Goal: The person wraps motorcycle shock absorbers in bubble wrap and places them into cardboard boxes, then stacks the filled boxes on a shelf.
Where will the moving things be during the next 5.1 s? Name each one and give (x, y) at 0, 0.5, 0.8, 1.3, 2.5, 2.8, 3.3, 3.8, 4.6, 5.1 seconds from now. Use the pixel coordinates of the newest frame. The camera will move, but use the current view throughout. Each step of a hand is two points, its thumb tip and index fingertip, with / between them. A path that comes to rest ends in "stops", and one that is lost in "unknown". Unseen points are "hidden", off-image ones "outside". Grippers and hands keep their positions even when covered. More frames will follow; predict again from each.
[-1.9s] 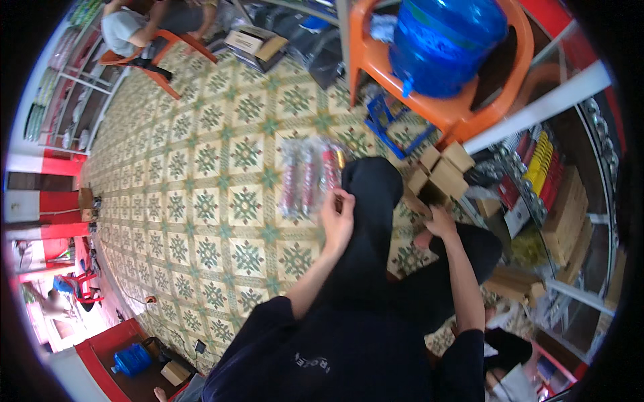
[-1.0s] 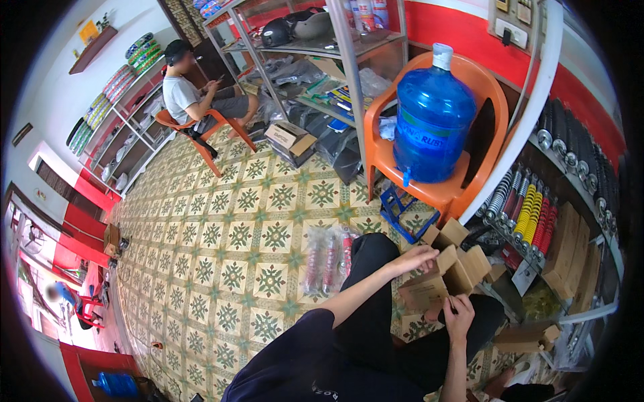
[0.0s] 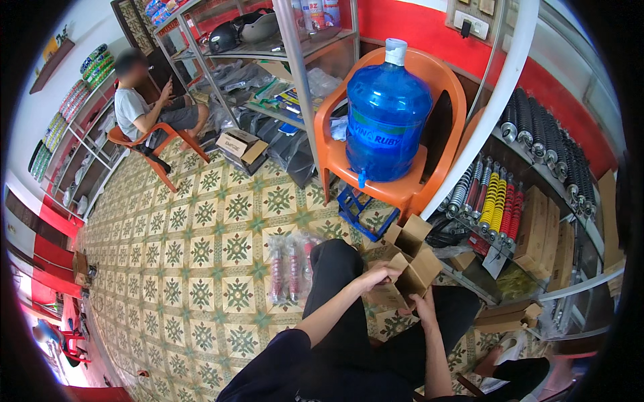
long brown cardboard box: (404, 280) (404, 293) (419, 288) (414, 288) (394, 283) (392, 286) (390, 283) (387, 285) (385, 290) (394, 293)
plastic-wrapped red and chrome shock absorber: (293, 269) (293, 269) (293, 269) (294, 278) (288, 264) (290, 261) (290, 248) (325, 232) (374, 240) (388, 253)
left hand: (399, 270)/(400, 270) (344, 262)/(348, 263) (309, 274)/(311, 273) (302, 307)/(288, 302) (283, 273)/(291, 282) (285, 272)/(292, 275) (277, 278)/(293, 271) (343, 266)/(351, 254) (390, 259)/(389, 251) (401, 279)/(397, 272)
right hand: (412, 295)/(421, 278) (415, 304)/(416, 295) (425, 297)/(426, 292) (412, 300)/(416, 298) (394, 294)/(397, 295) (390, 298)/(394, 296) (392, 300)/(396, 295) (401, 299)/(404, 291) (391, 304)/(395, 300) (398, 300)/(401, 301)

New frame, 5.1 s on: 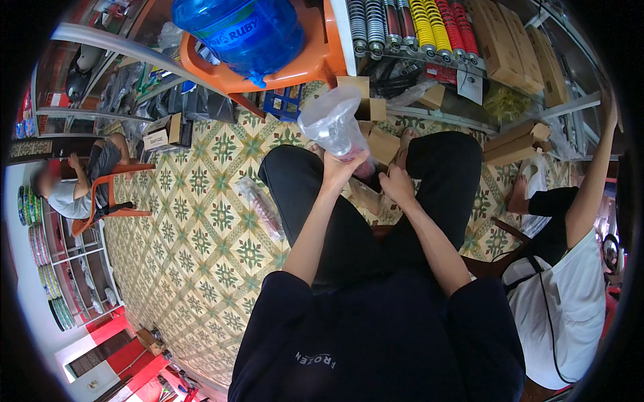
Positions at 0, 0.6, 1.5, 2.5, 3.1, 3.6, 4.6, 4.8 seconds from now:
long brown cardboard box: (374, 169) (364, 150) (359, 162) (361, 164) (363, 164) (364, 165) (394, 159) (397, 158)
plastic-wrapped red and chrome shock absorber: (338, 133) (383, 162) (374, 179) (372, 176) (368, 175) (363, 176) (363, 188) (363, 188)
left hand: (366, 153)/(357, 148) (373, 169)/(371, 153) (377, 181)/(371, 171) (373, 185)/(368, 180) (354, 183)/(353, 178) (371, 191)/(368, 178) (313, 181)/(317, 169) (248, 208)/(249, 205)
right hand: (382, 174)/(388, 173) (380, 173)/(378, 161) (371, 178)/(371, 171) (377, 180)/(376, 173) (375, 182)/(378, 174) (378, 180)/(379, 172) (397, 173)/(394, 160) (401, 171)/(399, 159)

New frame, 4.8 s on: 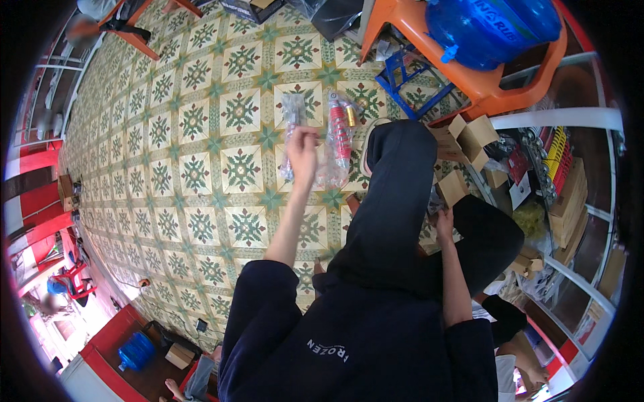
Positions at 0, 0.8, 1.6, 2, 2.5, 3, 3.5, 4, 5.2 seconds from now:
long brown cardboard box: (445, 195) (436, 211) (436, 202) (431, 198) (418, 188) (426, 202) (427, 204) (419, 201) (454, 179)
plastic-wrapped red and chrome shock absorber: (292, 123) (286, 138) (283, 139) (296, 133) (405, 118) (489, 175) (461, 164) (453, 159) (430, 200)
left hand: (311, 135)/(317, 133) (294, 167)/(290, 167) (287, 153)/(289, 155) (302, 181)/(311, 178) (392, 214)/(405, 174) (477, 208)/(481, 186) (457, 200)/(457, 183) (455, 200)/(459, 187) (430, 189)/(436, 186)
right hand: (441, 208)/(445, 197) (431, 223)/(433, 215) (436, 214)/(442, 204) (429, 212)/(438, 201) (418, 204)/(427, 194) (424, 202)/(430, 196) (429, 196)/(434, 195) (428, 199)/(433, 196) (445, 221)/(466, 201)

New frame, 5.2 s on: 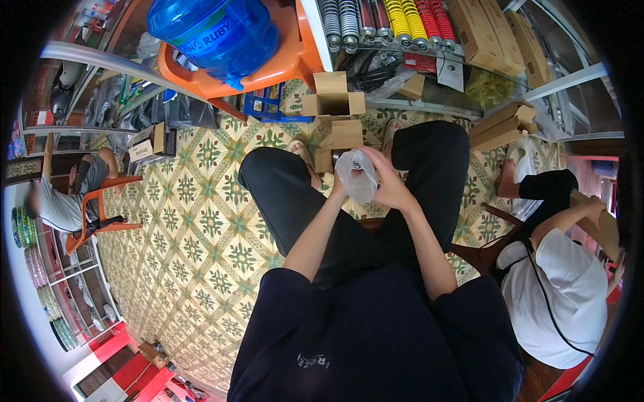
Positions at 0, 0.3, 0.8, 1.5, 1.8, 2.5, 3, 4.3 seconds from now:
long brown cardboard box: (340, 146) (340, 146) (351, 147) (354, 147) (352, 148) (349, 149) (352, 155) (329, 163)
plastic-wrapped red and chrome shock absorber: (356, 174) (357, 169) (356, 166) (359, 165) (357, 159) (354, 160) (359, 163) (333, 175)
left hand: (356, 163)/(359, 156) (370, 171)/(366, 158) (349, 168)/(345, 157) (338, 159)/(338, 152) (338, 164)/(336, 158) (340, 174)/(337, 161) (347, 180)/(344, 167) (328, 179)/(325, 175)
right hand: (361, 186)/(360, 154) (364, 169)/(363, 156) (371, 163)/(366, 155) (371, 164)/(365, 159) (368, 159)/(364, 153) (365, 158)/(360, 154) (366, 157)/(366, 154) (341, 174)/(341, 171)

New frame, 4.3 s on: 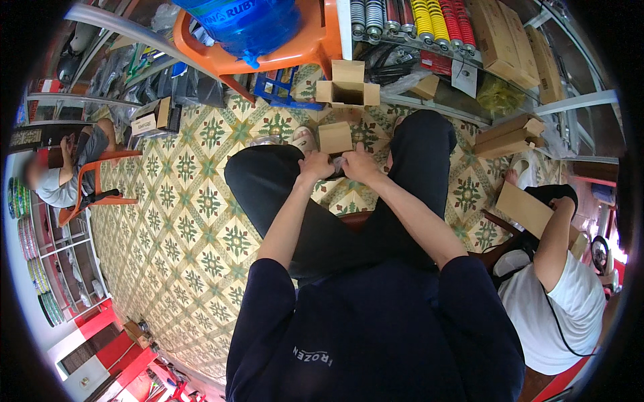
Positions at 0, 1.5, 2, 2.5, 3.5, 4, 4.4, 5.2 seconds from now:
long brown cardboard box: (335, 151) (344, 150) (345, 151) (344, 155) (342, 162) (344, 160) stops
plastic-wrapped red and chrome shock absorber: (337, 164) (352, 166) (352, 165) (352, 165) hidden hidden hidden hidden
left hand: (330, 168)/(327, 164) (345, 166)/(340, 164) (340, 161)/(335, 159) (338, 156)/(328, 142) (328, 154)/(337, 152) (333, 169)/(334, 156) (334, 174)/(333, 159) (342, 180)/(337, 153)
right hand: (345, 164)/(345, 161) (363, 174)/(359, 165) (366, 160)/(370, 147) (356, 160)/(368, 157) (349, 160)/(357, 158) (353, 167)/(358, 155) (354, 175)/(361, 154) (356, 178)/(359, 147)

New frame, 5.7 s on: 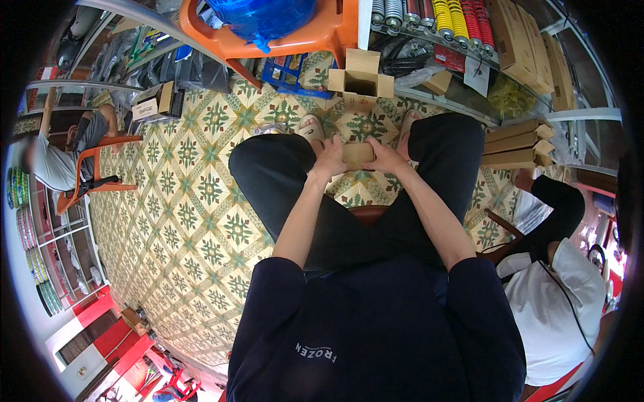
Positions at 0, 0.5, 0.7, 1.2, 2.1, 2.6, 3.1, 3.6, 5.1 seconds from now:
long brown cardboard box: (357, 156) (374, 158) (380, 157) (373, 162) (385, 172) (385, 173) (377, 176) (374, 169) (429, 160)
left hand: (347, 164)/(337, 143) (372, 162)/(358, 143) (373, 147)/(361, 140) (359, 164)/(351, 167) (355, 165)/(350, 172) (351, 165)/(356, 170) (348, 166)/(354, 173) (338, 154)/(344, 160) (341, 135)/(344, 129)
right hand: (362, 167)/(366, 142) (373, 179)/(387, 138) (383, 177)/(395, 139) (381, 182)/(398, 144) (394, 175)/(412, 152) (393, 175)/(412, 152) (386, 189)/(392, 147) (383, 169)/(388, 135) (505, 174)/(493, 163)

